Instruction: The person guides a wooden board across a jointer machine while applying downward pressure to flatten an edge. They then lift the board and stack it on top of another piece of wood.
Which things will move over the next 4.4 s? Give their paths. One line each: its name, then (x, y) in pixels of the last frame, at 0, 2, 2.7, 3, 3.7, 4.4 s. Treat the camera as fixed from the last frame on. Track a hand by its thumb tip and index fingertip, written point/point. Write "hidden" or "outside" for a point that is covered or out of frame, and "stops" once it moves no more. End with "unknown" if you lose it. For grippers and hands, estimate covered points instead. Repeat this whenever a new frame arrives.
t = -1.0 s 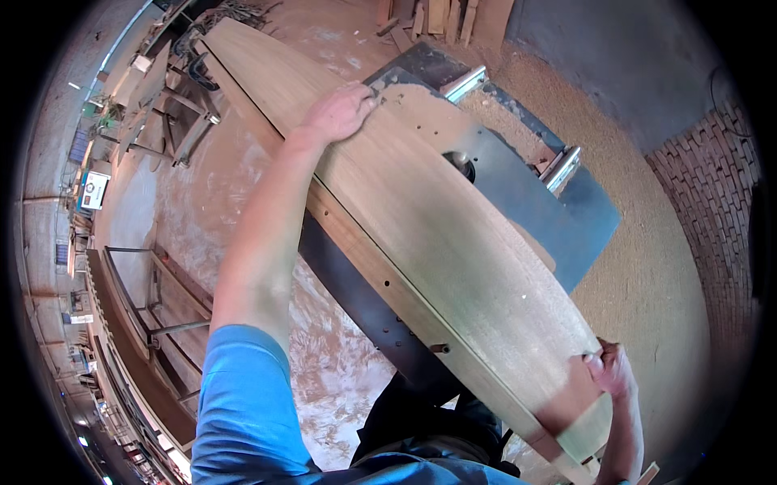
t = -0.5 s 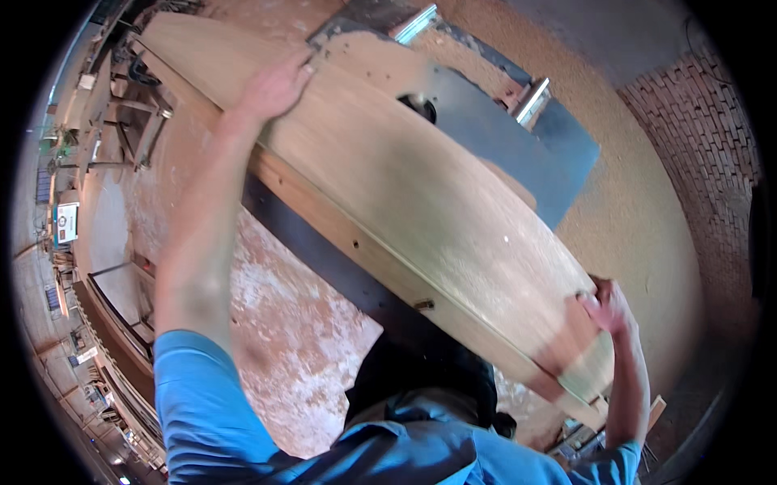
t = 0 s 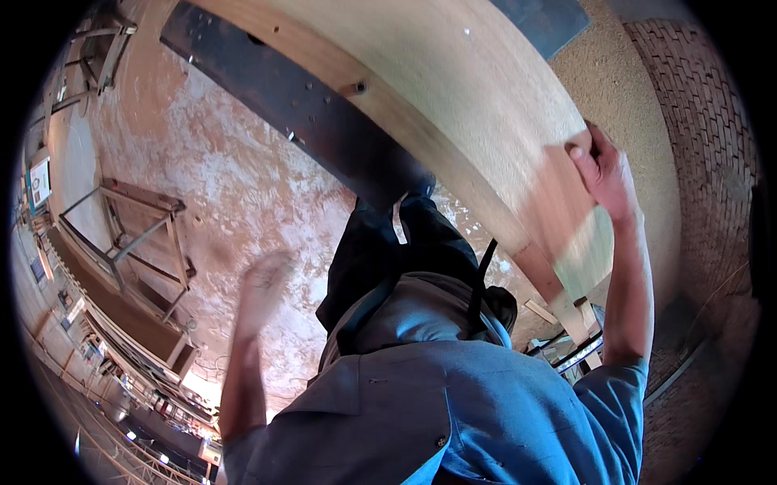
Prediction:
long wooden board on clamped jig: (419, 55) outside stops
left hand: (287, 267)/(290, 262) (283, 348)/(287, 348) (302, 359)/(310, 342) (316, 352)/(329, 339) (332, 352)/(344, 334) (330, 355)/(333, 333)
right hand: (570, 144)/(580, 123) (427, 355)/(429, 348) (421, 313)/(422, 311) (390, 311)/(394, 297) (355, 326)/(351, 334) (349, 332)/(344, 323)

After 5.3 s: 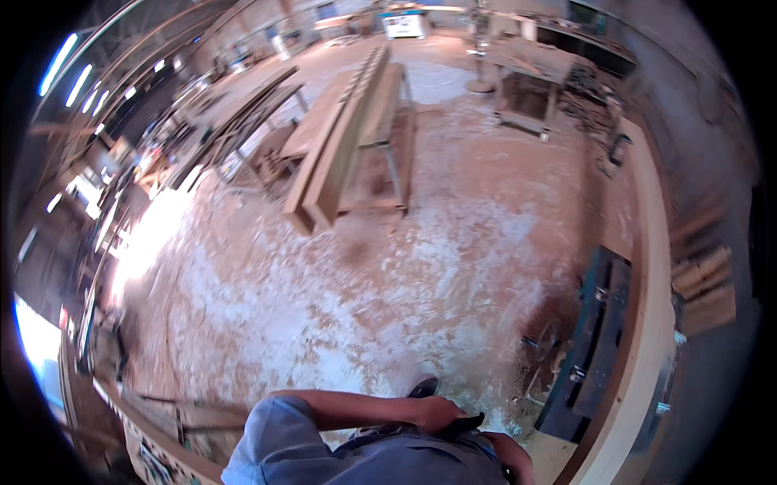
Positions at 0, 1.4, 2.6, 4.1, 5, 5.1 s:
long wooden board on clamped jig: (649, 297) (649, 297) (654, 369) (653, 358) (625, 362) (624, 361)
left hand: (449, 426)/(458, 421) (421, 363)/(420, 364) (634, 308)/(635, 292) (654, 294)/(659, 293) (634, 291)/(628, 257) (634, 290)/(629, 257)
right hand: (479, 442)/(471, 437) (530, 439)/(534, 436) (595, 478)/outside (593, 476)/outside (600, 471)/outside (600, 471)/outside

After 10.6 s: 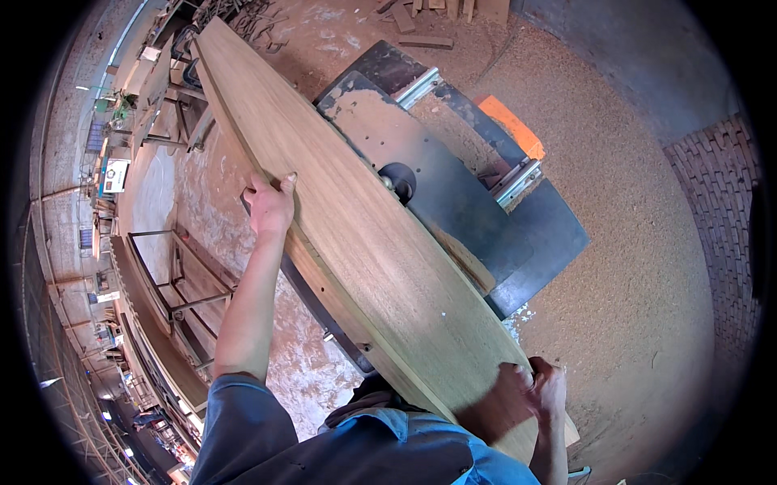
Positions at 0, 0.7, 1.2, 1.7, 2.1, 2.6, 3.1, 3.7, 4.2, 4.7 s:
long wooden board on clamped jig: (367, 249) (367, 248) (368, 248) (368, 248) (368, 248) (350, 215) (340, 208) (333, 186) (332, 185) (396, 233)
left hand: (292, 176)/(250, 174) (292, 175)/(249, 173) (293, 176)/(249, 173) (293, 175)/(249, 172) (293, 177)/(251, 175) (301, 175)/(259, 174) (303, 181)/(263, 182) (337, 205)/(291, 196) (328, 215)/(295, 202) (328, 211)/(295, 204)
right hand: (515, 366)/(528, 369) (516, 366)/(529, 370) (516, 367)/(529, 369) (517, 366)/(530, 369) (519, 365)/(532, 368) (527, 354)/(535, 360) (528, 356)/(535, 356) (498, 345)/(514, 340) (520, 332)/(533, 328) (548, 360)/(557, 354)

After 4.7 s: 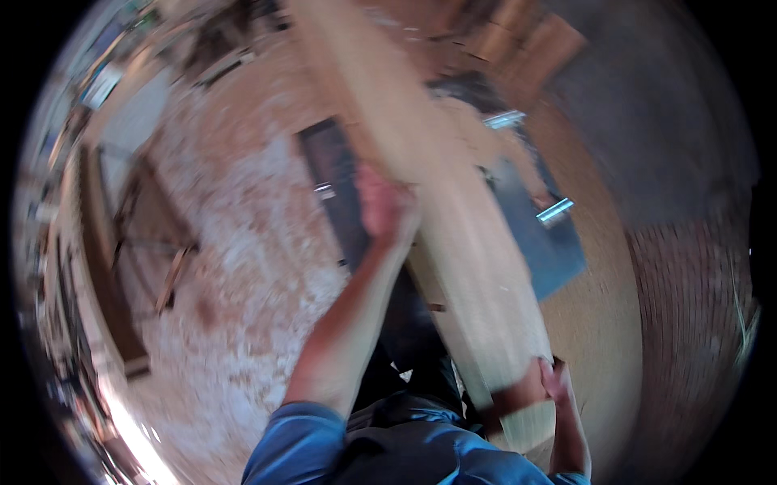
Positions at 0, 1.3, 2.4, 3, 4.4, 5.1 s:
long wooden board on clamped jig: (449, 224) (442, 233) (445, 231) (420, 231) (445, 227) (452, 229)
left hand: (389, 184)/(365, 164) (375, 183)/(326, 158) (382, 183)/(330, 159) unknown
right hand: (540, 358)/(542, 358) (523, 365)/(527, 371) (527, 365)/(529, 371) (526, 366)/(531, 374) (527, 364)/(529, 366) (533, 360)/(535, 366)

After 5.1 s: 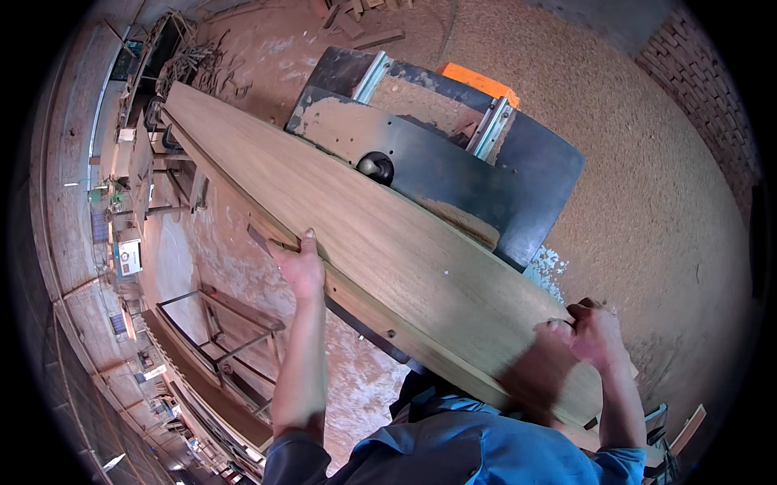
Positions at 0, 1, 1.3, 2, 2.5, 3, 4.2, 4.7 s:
right hand: (550, 325)/(571, 319) (535, 323)/(553, 304) (537, 326)/(555, 301) (537, 323)/(561, 309) (538, 324)/(561, 311) (563, 341)/(578, 319) (551, 334)/(575, 324) (549, 337)/(571, 323)

